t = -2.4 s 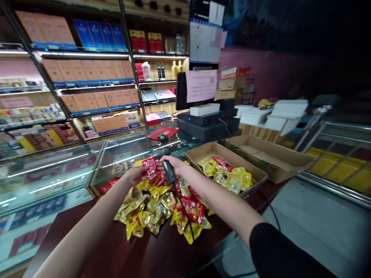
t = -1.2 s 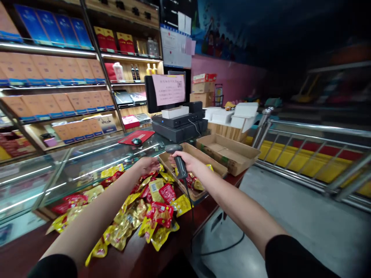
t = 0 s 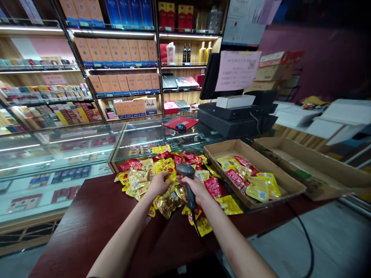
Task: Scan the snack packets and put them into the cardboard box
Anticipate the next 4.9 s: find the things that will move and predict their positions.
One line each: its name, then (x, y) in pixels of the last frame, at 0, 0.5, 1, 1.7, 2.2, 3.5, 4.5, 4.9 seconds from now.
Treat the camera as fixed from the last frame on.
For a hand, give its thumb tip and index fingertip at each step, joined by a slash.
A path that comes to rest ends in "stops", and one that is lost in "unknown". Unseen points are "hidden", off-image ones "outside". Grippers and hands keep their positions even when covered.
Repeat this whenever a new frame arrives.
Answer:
black handheld barcode scanner: (188, 184) (189, 179) (187, 182) (174, 164) (176, 180) (176, 186) (255, 158) (268, 161)
yellow snack packet: (170, 175) (170, 173) (167, 163) (167, 139) (169, 151) hidden (226, 151) (242, 162)
left hand: (173, 183)/(173, 175) (172, 180)/(167, 181) (168, 165)/(164, 165) (169, 142)/(163, 142) (171, 155)/(166, 153) unknown
right hand: (182, 180)/(182, 176) (185, 173)/(185, 171) (179, 178)/(179, 174) (166, 165)/(169, 163) (169, 181)/(171, 179) (169, 187)/(170, 185) (245, 147)/(249, 150) (260, 150)/(262, 152)

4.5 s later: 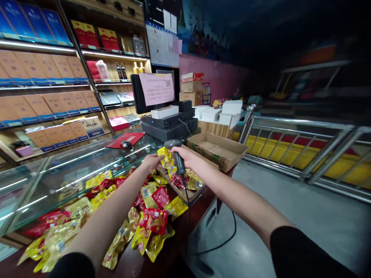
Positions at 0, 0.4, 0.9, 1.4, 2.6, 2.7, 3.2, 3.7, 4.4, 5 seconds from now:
black handheld barcode scanner: (178, 159) (188, 158) (134, 176) (116, 178) (129, 251) (134, 254) (123, 262) (122, 247) (112, 212) (110, 208)
yellow snack packet: (165, 157) (179, 162) (196, 169) stops
yellow snack packet: hidden hidden (110, 200) (110, 200) (110, 200) (110, 200) (117, 197) (117, 199) (108, 179) (106, 179)
left hand: (167, 156)/(164, 157) (173, 156)/(169, 157) (100, 177)/(99, 176) (88, 179)/(87, 179) (107, 226)/(101, 226) (106, 224)/(98, 222) (109, 205)/(103, 204) (107, 201)/(103, 201) (103, 182)/(100, 182) (101, 181)/(101, 180)
right hand: (170, 152)/(173, 154) (181, 151)/(183, 152) (125, 169)/(125, 171) (107, 172)/(108, 173) (118, 255)/(120, 250) (119, 263)/(122, 254) (107, 275)/(115, 260) (108, 258)/(115, 254) (101, 221)/(105, 217) (100, 215)/(104, 215)

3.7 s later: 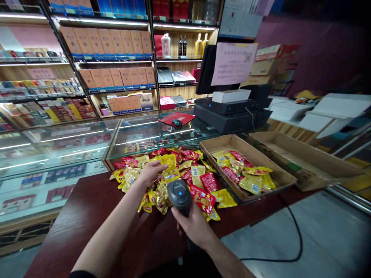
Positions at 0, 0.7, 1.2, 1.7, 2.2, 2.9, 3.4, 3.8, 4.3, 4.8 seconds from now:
black handheld barcode scanner: (182, 206) (172, 176) (169, 172) (166, 176) (168, 175) (189, 165) (261, 165) (259, 168) (183, 178) (165, 182)
yellow snack packet: (169, 167) (166, 149) (164, 148) (163, 150) (163, 150) (172, 159) (243, 156) (244, 170) stops
left hand: (169, 166)/(164, 164) (167, 149)/(162, 148) (164, 148)/(162, 147) (163, 149)/(160, 149) (164, 149)/(162, 148) (170, 157)/(170, 155) (235, 151)/(235, 150) (222, 156)/(219, 153) (151, 169)/(151, 164) (139, 180)/(134, 185)
right hand: (172, 208)/(175, 208) (164, 179)/(166, 177) (161, 174)/(163, 175) (159, 180)/(161, 181) (161, 179)/(162, 180) (184, 156)/(181, 156) (256, 155)/(252, 152) (254, 159)/(251, 155) (177, 175)/(175, 170) (158, 179)/(158, 177)

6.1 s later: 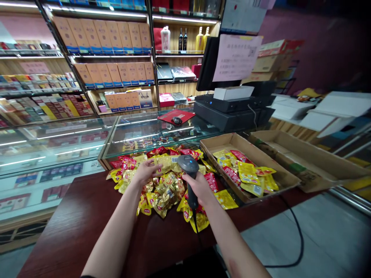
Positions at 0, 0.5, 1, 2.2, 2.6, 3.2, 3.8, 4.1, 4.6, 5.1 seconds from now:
black handheld barcode scanner: (190, 177) (180, 181) (178, 181) (186, 172) (214, 163) (287, 159) (202, 163) (171, 174) (156, 180) (173, 178)
long pale gold snack packet: (166, 162) (165, 155) (163, 156) (164, 158) (185, 156) (251, 167) stops
shiny gold snack packet: hidden hidden hidden hidden hidden hidden hidden hidden (140, 178) (153, 167)
left hand: (163, 165)/(159, 162) (160, 157)/(158, 154) (159, 158)/(157, 155) (160, 161)/(158, 157) (183, 157)/(179, 154) (246, 148)/(235, 142) (175, 152)/(172, 147) (141, 163)/(140, 158) (134, 177)/(130, 172) (145, 165)/(145, 163)
right hand: (182, 175)/(181, 172) (170, 179)/(171, 180) (168, 178)/(170, 183) (178, 170)/(177, 165) (208, 155)/(206, 153) (282, 150)/(276, 147) (196, 155)/(192, 153) (166, 169)/(163, 168) (150, 174)/(150, 173) (166, 173)/(166, 169)

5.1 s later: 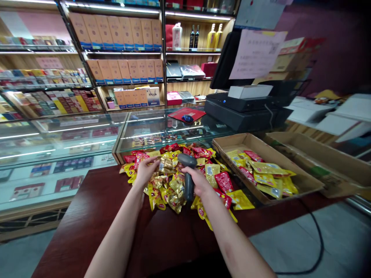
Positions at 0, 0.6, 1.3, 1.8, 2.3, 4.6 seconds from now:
black handheld barcode scanner: (188, 175) (187, 172) (183, 175) (189, 174) (192, 171) (265, 155)
shiny gold snack packet: (168, 163) (182, 154) (178, 151) (176, 154) (177, 159) (229, 148)
left hand: (160, 161)/(159, 158) (176, 150)/(174, 148) (171, 149)/(171, 148) (174, 149)/(173, 148) (175, 150)/(176, 154) (234, 140)/(230, 139)
right hand: (181, 170)/(181, 166) (184, 179)/(183, 173) (177, 177)/(178, 179) (180, 175)/(181, 172) (184, 167)/(182, 163) (261, 144)/(260, 144)

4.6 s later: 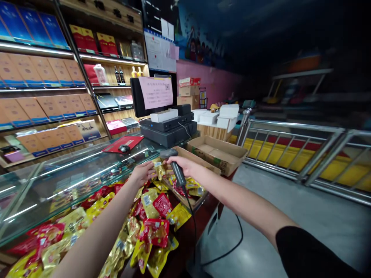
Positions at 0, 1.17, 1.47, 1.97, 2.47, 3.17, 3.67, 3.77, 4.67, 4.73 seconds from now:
black handheld barcode scanner: (176, 168) (134, 204) (122, 214) (117, 216) (120, 212) (110, 230) (101, 250) (102, 247) (102, 240) (106, 232)
shiny gold snack packet: (159, 168) (188, 163) stops
yellow snack packet: hidden (106, 209) (106, 209) (104, 209) (103, 206) (107, 195) stops
left hand: (155, 163)/(154, 161) (89, 216)/(91, 210) (92, 231)/(96, 220) (104, 230)/(99, 215) (103, 215)/(103, 215) (96, 203)/(100, 200) (92, 204)/(97, 201) stops

